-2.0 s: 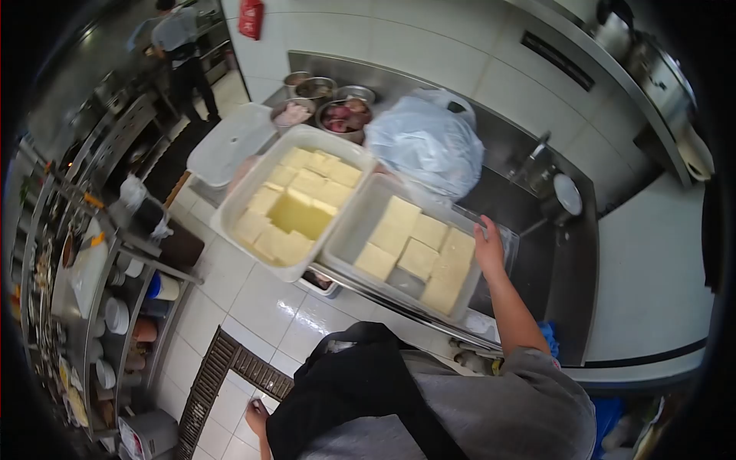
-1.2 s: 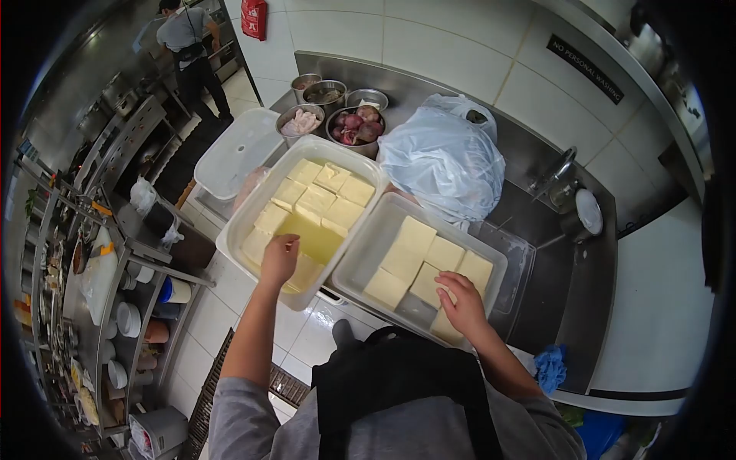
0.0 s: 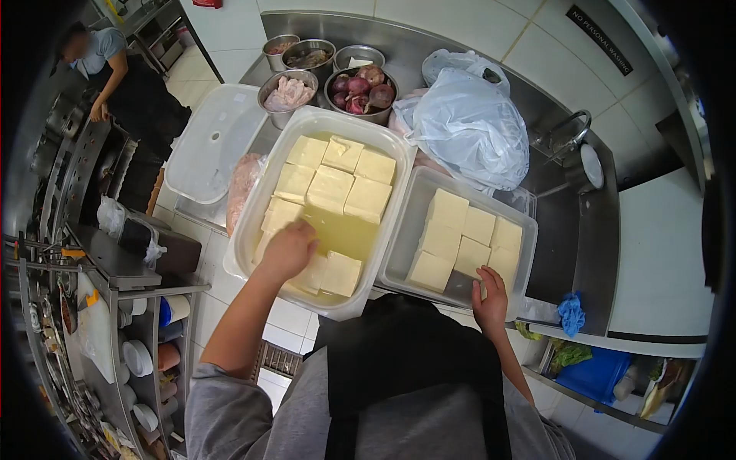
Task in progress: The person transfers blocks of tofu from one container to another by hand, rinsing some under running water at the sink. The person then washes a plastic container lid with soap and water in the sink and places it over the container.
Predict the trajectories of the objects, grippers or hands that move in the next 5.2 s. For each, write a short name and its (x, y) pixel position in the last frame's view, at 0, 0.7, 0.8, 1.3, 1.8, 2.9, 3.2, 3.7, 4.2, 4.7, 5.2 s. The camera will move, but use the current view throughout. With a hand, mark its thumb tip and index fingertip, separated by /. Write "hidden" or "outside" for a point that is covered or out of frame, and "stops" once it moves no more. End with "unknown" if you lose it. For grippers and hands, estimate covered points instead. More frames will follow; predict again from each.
pale tofu block: (308, 274) (308, 274) (308, 274) (308, 274) (316, 270) (566, 171) (558, 158) (561, 159) (558, 223) (496, 288) (497, 242)
left hand: (314, 242)/(304, 221) (334, 279)/(317, 257) (335, 279)/(319, 256) (316, 283)/(315, 260) (315, 288)/(318, 262) (565, 159)/(555, 161) (559, 142)/(552, 149) (565, 153)/(553, 147) (559, 218)/(541, 208) (498, 273)/(480, 274) (474, 245)/(463, 226)
right hand: (476, 284)/(480, 271) (476, 284)/(480, 273) (477, 285)/(481, 273) (477, 284)/(482, 274) (480, 286)/(485, 276) (576, 168)/(563, 163) (563, 150)/(549, 148) (566, 153)/(557, 151) (561, 218)/(546, 205) (497, 272)/(476, 268) (501, 238)/(483, 225)

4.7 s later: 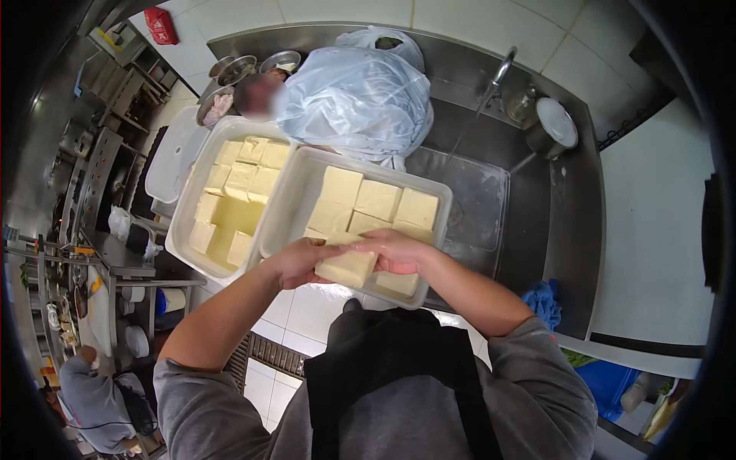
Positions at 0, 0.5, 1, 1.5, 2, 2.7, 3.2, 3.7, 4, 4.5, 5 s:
pale tofu block: (347, 261) (299, 202) (288, 234) (281, 215) (289, 221) (291, 223) hidden hidden hidden hidden (300, 243)
left hand: (345, 243)/(346, 248) (269, 206)/(288, 193) (286, 238)/(285, 212) (286, 227)/(270, 196) (294, 234)/(278, 209) (288, 240)/(294, 214) (297, 240)/(306, 218) (292, 250)/(301, 225) (299, 246)/(301, 225) (297, 244)/(303, 228) (291, 241)/(300, 232)
right hand: (352, 243)/(343, 242) (312, 198)/(308, 189) (296, 231)/(293, 216) (323, 258)/(309, 248) (335, 254)/(321, 248) (334, 268)/(312, 254) (318, 256)/(301, 253) (326, 259)/(315, 257) (327, 259)/(315, 256) (326, 258)/(314, 224) (327, 249)/(324, 209)

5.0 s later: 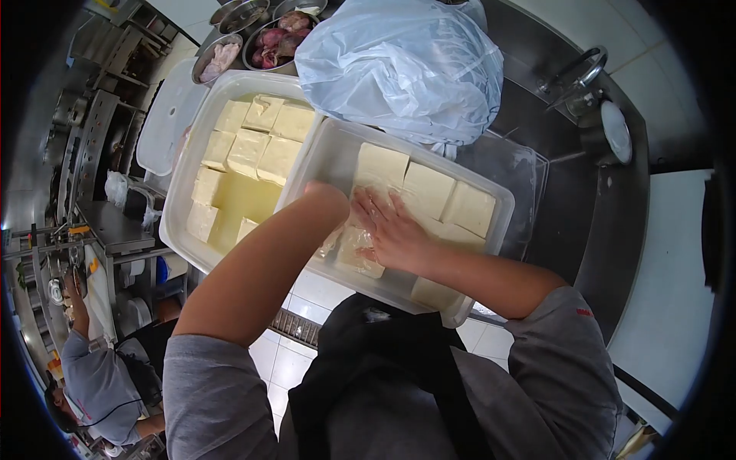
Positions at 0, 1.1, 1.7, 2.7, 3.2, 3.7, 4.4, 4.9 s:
pale tofu block: (327, 244) (321, 238) (322, 245) (316, 233) stops
pale tofu block: (248, 232) (248, 232) (248, 232) (248, 232) (248, 232) (255, 247) (232, 244) (502, 158)
left hand: (315, 241)/(325, 226) (310, 242)/(328, 220) (310, 250)/(324, 222) (235, 176)/(238, 173) (240, 171)/(245, 171) (263, 241)/(258, 226) (229, 255)/(240, 225) (513, 139)/(501, 134)
right hand: (360, 251)/(359, 201) (358, 252)/(357, 201) (354, 249)/(356, 200) (368, 237)/(347, 214) (394, 275)/(413, 231) (403, 269)/(424, 246) (408, 273)/(425, 254) (524, 253)/(519, 237)

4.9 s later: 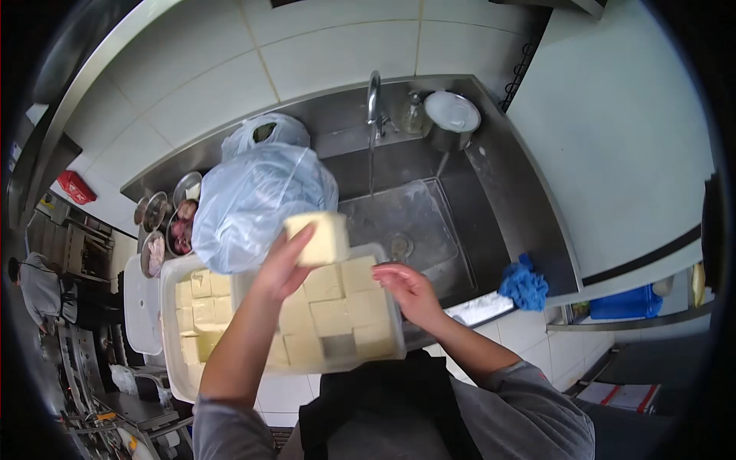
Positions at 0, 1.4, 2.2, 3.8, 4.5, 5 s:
pale tofu block: (317, 239) (363, 180) (371, 207) (352, 152) (370, 158) (363, 147)
left hand: (306, 228)/(314, 222) (364, 174)/(359, 173) outside outside outside outside
right hand: (385, 281)/(377, 274) (363, 157)/(348, 174) (370, 193)/(355, 186) (355, 152)/(356, 139) (367, 153)/(366, 126) (364, 138)/(360, 128)

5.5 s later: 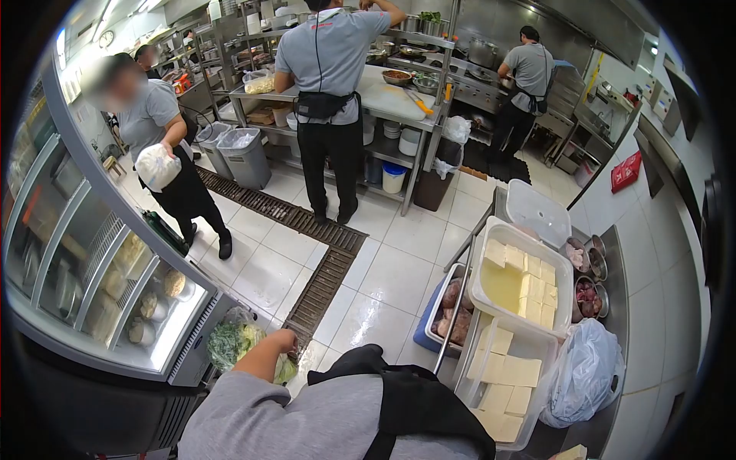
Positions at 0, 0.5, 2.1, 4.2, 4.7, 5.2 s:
pale tofu block: (572, 454) hidden hidden hidden (570, 436) (516, 413)

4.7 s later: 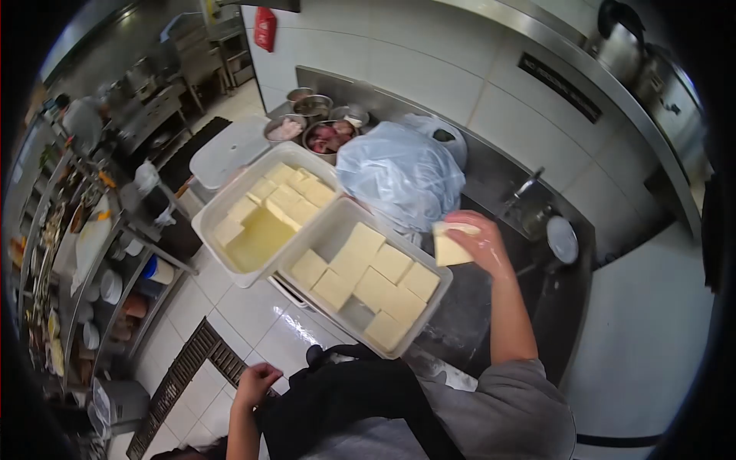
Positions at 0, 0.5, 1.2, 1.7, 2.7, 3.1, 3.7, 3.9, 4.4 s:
pale tofu block: (453, 244) (388, 293) (338, 242) (330, 230) (329, 243) (332, 246) (332, 245) (334, 246) (329, 244)
left hand: (279, 375)/(277, 376) (369, 300)/(369, 291) (338, 238)/(325, 213) (327, 242)/(318, 224) (360, 294)/(349, 270) stops
right hand: (450, 233)/(448, 221) (385, 280)/(384, 267) (347, 240)/(337, 230) (340, 233)/(331, 219) (334, 241)/(326, 231) (333, 242)/(344, 239) (331, 242)/(342, 237) (332, 243)/(342, 236) (348, 255)/(349, 239)

